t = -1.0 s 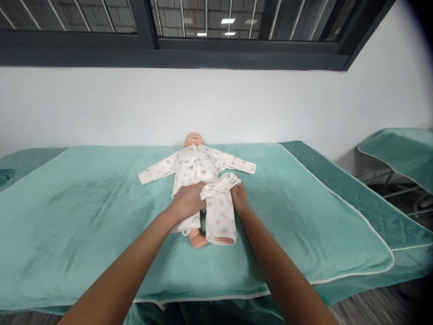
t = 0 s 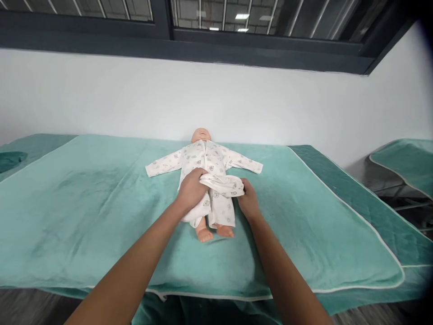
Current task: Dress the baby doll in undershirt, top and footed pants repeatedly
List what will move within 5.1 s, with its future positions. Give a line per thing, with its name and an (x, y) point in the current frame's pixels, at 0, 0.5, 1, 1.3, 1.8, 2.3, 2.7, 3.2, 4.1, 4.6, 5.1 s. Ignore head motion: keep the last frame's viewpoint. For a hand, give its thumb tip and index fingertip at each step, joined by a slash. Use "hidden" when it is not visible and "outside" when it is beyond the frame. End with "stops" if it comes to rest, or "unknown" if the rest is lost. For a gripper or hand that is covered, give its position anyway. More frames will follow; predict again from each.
white patterned baby pants: (215, 198) (204, 199) (208, 197) (207, 197) (211, 197) (212, 196) (209, 199) (211, 197) (201, 234) (196, 236) (196, 225)
left hand: (206, 184)/(210, 181) (204, 174)/(199, 177) (210, 172)/(206, 177) (207, 162)/(202, 168) (215, 176)/(215, 178) (212, 178)/(213, 177) (204, 170)/(208, 170) (210, 182)/(211, 175) (194, 239)/(195, 231) (181, 244)/(182, 237) (178, 234)/(177, 229)
right hand: (234, 189)/(232, 184) (201, 182)/(200, 178) (217, 169)/(215, 169) (203, 183)/(209, 190) (214, 166)/(205, 165) (211, 174)/(206, 165) (209, 193)/(200, 181) (208, 180)/(202, 172) (201, 212)/(200, 213) (200, 214)/(201, 215) (198, 213)/(197, 208)

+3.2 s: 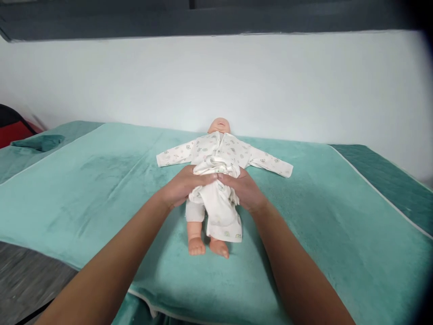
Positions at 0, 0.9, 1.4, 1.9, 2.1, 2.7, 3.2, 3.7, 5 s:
white patterned baby pants: (218, 199) (204, 241) (199, 241) (200, 228) (197, 226) (193, 231) (195, 216) (199, 214) (205, 217)
white patterned long-sleeved baby top: (221, 150) (221, 150) (221, 150) (221, 150) (221, 150) (221, 150) (221, 150) (221, 150) (216, 157)
left hand: (218, 180)/(222, 171) (189, 252)/(194, 238) (177, 250)/(180, 240) (177, 236)/(176, 229) (174, 212)/(174, 206) (172, 214)/(171, 215) (173, 198)/(174, 201) (172, 205)/(174, 209) (203, 186)/(203, 171)
right hand: (217, 176)/(211, 166) (206, 214)/(204, 215) (204, 216)/(205, 217) (202, 215)/(201, 209) (195, 224)/(195, 207) (195, 221)/(206, 211) (203, 210)/(204, 210) (207, 192)/(209, 193) (217, 177)/(224, 174)

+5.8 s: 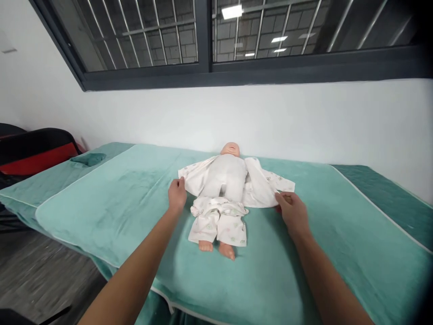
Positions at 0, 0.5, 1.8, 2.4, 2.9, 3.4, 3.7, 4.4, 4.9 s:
left hand: (184, 179)/(187, 186) (186, 187)/(185, 186) (183, 192)/(188, 185) (188, 191)/(190, 188) (201, 195)/(201, 196) (202, 200)/(201, 202) (202, 201)/(201, 201) (217, 192)/(216, 194) (217, 183)/(212, 186)
right hand: (275, 194)/(277, 197) (287, 199)/(286, 209) (210, 157)/(206, 154) (222, 184)/(227, 190) (230, 211)/(230, 206) (232, 185)/(233, 186) (234, 183)/(239, 186) (236, 184)/(238, 187) (233, 188)/(237, 189)

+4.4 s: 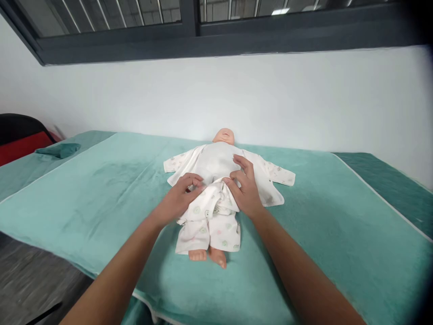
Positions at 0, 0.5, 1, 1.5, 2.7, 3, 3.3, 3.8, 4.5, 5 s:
white patterned baby pants: (210, 215) (209, 215) (210, 210) (210, 209) (210, 213) (213, 217) (212, 219) (215, 211) stops
baby doll: (216, 175) (216, 175) (216, 175) (216, 175) (216, 175) (218, 169) (219, 169) (218, 166) (218, 163) (216, 162)
left hand: (204, 190)/(204, 192) (204, 179)/(199, 182) (203, 167)/(200, 165) (203, 162)/(199, 166) (195, 185)/(194, 179) (195, 189)/(195, 179) (196, 190)/(193, 179) (199, 178)/(198, 169) (205, 170)/(208, 164) (206, 169)/(207, 163)
right hand: (227, 179)/(230, 183) (224, 184)/(229, 184) (233, 177)/(235, 179) (239, 166)/(240, 168) (235, 187)/(234, 187) (234, 191)/(230, 191) (233, 191)/(227, 187) (238, 177)/(240, 179) (235, 172)/(231, 166) (234, 173)/(237, 162)

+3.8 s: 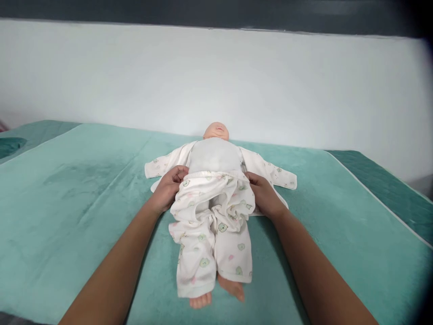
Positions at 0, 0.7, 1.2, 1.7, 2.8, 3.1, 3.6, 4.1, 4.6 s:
white patterned baby pants: (212, 228) (214, 227) (215, 226) (216, 226) (214, 224) (213, 225) (212, 223) (212, 224) (213, 215)
left hand: (191, 187)/(188, 175) (199, 177)/(201, 168) (199, 175)/(200, 166) (194, 177)/(192, 165) (192, 171)/(193, 162) (192, 171)/(193, 164) (190, 167)/(190, 163) (198, 166)/(196, 164) (198, 148)/(192, 151)
right hand: (238, 185)/(241, 186) (235, 179)/(230, 171) (235, 180)/(236, 166) (242, 179)/(240, 176) (240, 176)/(241, 168) (240, 174)/(241, 164) (242, 167)/(239, 167) (234, 167)/(233, 165) (231, 153)/(237, 156)

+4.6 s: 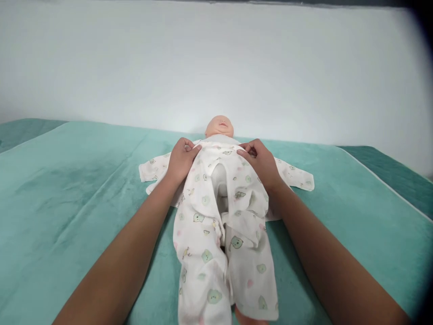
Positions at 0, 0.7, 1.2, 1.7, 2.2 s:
white patterned baby pants: (222, 226) (226, 222) (227, 215) (224, 215) (223, 216)
left hand: (201, 146)/(194, 150) (199, 141)/(197, 151) (201, 138)/(201, 142) (202, 155)/(207, 141) (196, 172)/(201, 163)
right hand: (240, 152)/(248, 154) (240, 142)/(242, 153) (238, 137)/(245, 148) (243, 149)/(231, 142) (248, 168)/(245, 169)

